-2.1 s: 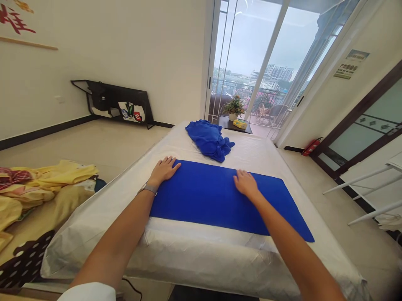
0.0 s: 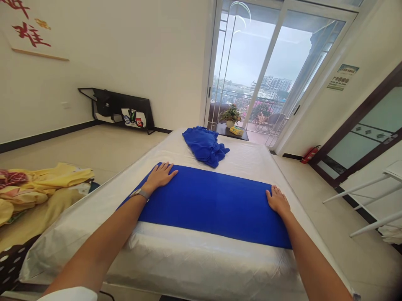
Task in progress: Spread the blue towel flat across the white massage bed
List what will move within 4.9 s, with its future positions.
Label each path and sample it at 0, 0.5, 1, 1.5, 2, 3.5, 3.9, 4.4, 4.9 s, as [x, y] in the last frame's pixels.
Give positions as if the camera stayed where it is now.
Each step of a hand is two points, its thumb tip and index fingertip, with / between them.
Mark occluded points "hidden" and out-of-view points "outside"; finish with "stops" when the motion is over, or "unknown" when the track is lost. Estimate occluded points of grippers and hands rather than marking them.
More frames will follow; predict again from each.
left hand: [176, 172]/[172, 164] [177, 171]/[173, 164] [176, 172]/[173, 165] [169, 170]/[165, 164] [199, 177]/[199, 174] [174, 171]/[170, 164] [174, 171]/[170, 164] [209, 180]/[208, 173] [183, 182]/[182, 173]
right hand: [268, 191]/[273, 186] [213, 180]/[218, 174] [243, 185]/[247, 179] [264, 190]/[271, 186] [264, 190]/[271, 185] [223, 184]/[228, 177] [265, 192]/[271, 187] stops

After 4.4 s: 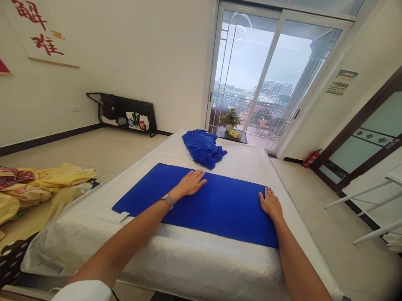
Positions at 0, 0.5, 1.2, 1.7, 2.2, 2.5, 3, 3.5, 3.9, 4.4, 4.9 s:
left hand: [205, 181]/[204, 174] [179, 182]/[179, 173] [162, 178]/[158, 169] [160, 179]/[158, 170] [164, 177]/[163, 168] [210, 201]/[211, 188] [153, 195]/[150, 184] [146, 197]/[143, 184] [144, 199]/[144, 186] [139, 199]/[144, 191] [210, 214]/[210, 197]
right hand: [260, 193]/[267, 189] [260, 193]/[266, 189] [215, 191]/[220, 182] [241, 201]/[249, 194] [261, 207]/[269, 201] [262, 207]/[269, 200] [262, 207]/[269, 200] [230, 206]/[235, 197] [212, 217]/[220, 204] [266, 229]/[273, 217] [265, 228]/[272, 217]

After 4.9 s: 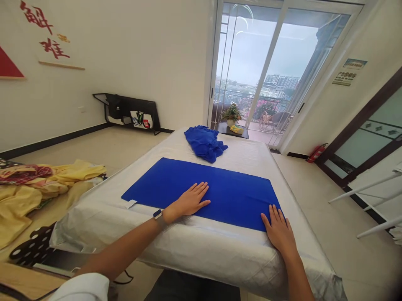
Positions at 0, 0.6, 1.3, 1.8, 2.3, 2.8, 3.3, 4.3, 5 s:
left hand: [211, 202]/[211, 187] [157, 189]/[153, 177] [158, 188]/[153, 177] [156, 189]/[153, 178] [218, 182]/[216, 172] [185, 167]/[182, 161] unknown
right hand: [263, 216]/[271, 206] [266, 217]/[273, 207] [221, 188]/[228, 180] [265, 197]/[273, 192] [264, 197]/[273, 192] [264, 196]/[273, 192] [266, 195]/[271, 190] [255, 182]/[261, 178] [259, 182]/[264, 179]

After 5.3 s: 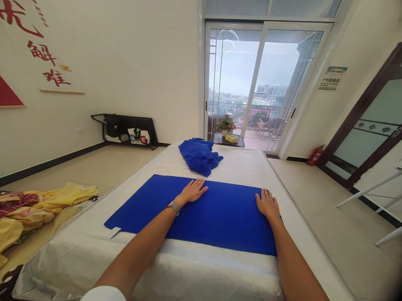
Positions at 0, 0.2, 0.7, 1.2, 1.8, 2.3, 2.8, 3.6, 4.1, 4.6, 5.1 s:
blue rectangular towel: [209, 212] [207, 211] [205, 210] [202, 210] [202, 210] [204, 210] [202, 211] [204, 210] [202, 209] [199, 209] [203, 208]
left hand: [207, 188]/[206, 180] [188, 183]/[186, 177] [167, 179]/[164, 173] [167, 179]/[164, 174] [167, 180]/[164, 174] [165, 179]/[165, 171] [213, 191]/[213, 183] [166, 180]/[162, 174] [166, 179]/[161, 174] [166, 180]/[161, 174] [186, 183]/[185, 177]
right hand: [257, 194]/[263, 189] [257, 194]/[263, 189] [258, 194]/[264, 189] [241, 188]/[243, 182] [237, 191]/[243, 185] [258, 194]/[265, 189] [258, 194]/[265, 189] [261, 194]/[266, 190] [206, 188]/[213, 182] [254, 194]/[261, 189] [258, 195]/[265, 190]

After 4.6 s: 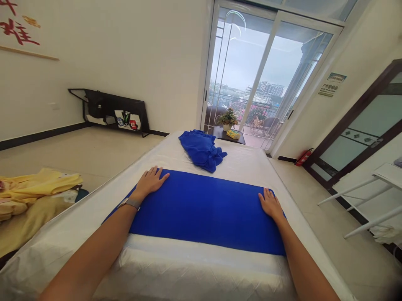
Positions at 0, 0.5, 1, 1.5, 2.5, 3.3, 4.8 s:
left hand: [168, 175]/[162, 168] [192, 181]/[190, 173] [193, 192]/[188, 180] [157, 188]/[151, 177] unknown

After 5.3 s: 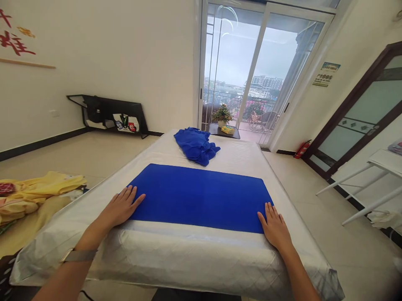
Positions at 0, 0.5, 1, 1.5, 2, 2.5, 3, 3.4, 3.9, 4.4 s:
left hand: [142, 201]/[144, 192] [205, 214]/[205, 197] [137, 199]/[137, 189] [140, 197]/[134, 186] [139, 199]/[137, 187] [138, 198]/[139, 191] [207, 196]/[205, 184] [169, 184]/[164, 175] [157, 181]/[149, 173] [156, 181]/[150, 173]
right hand: [259, 214]/[266, 204] [259, 214]/[266, 204] [259, 214]/[266, 204] [240, 205]/[245, 195] [210, 192]/[218, 184] [253, 197]/[262, 190] [253, 197]/[261, 190] unknown

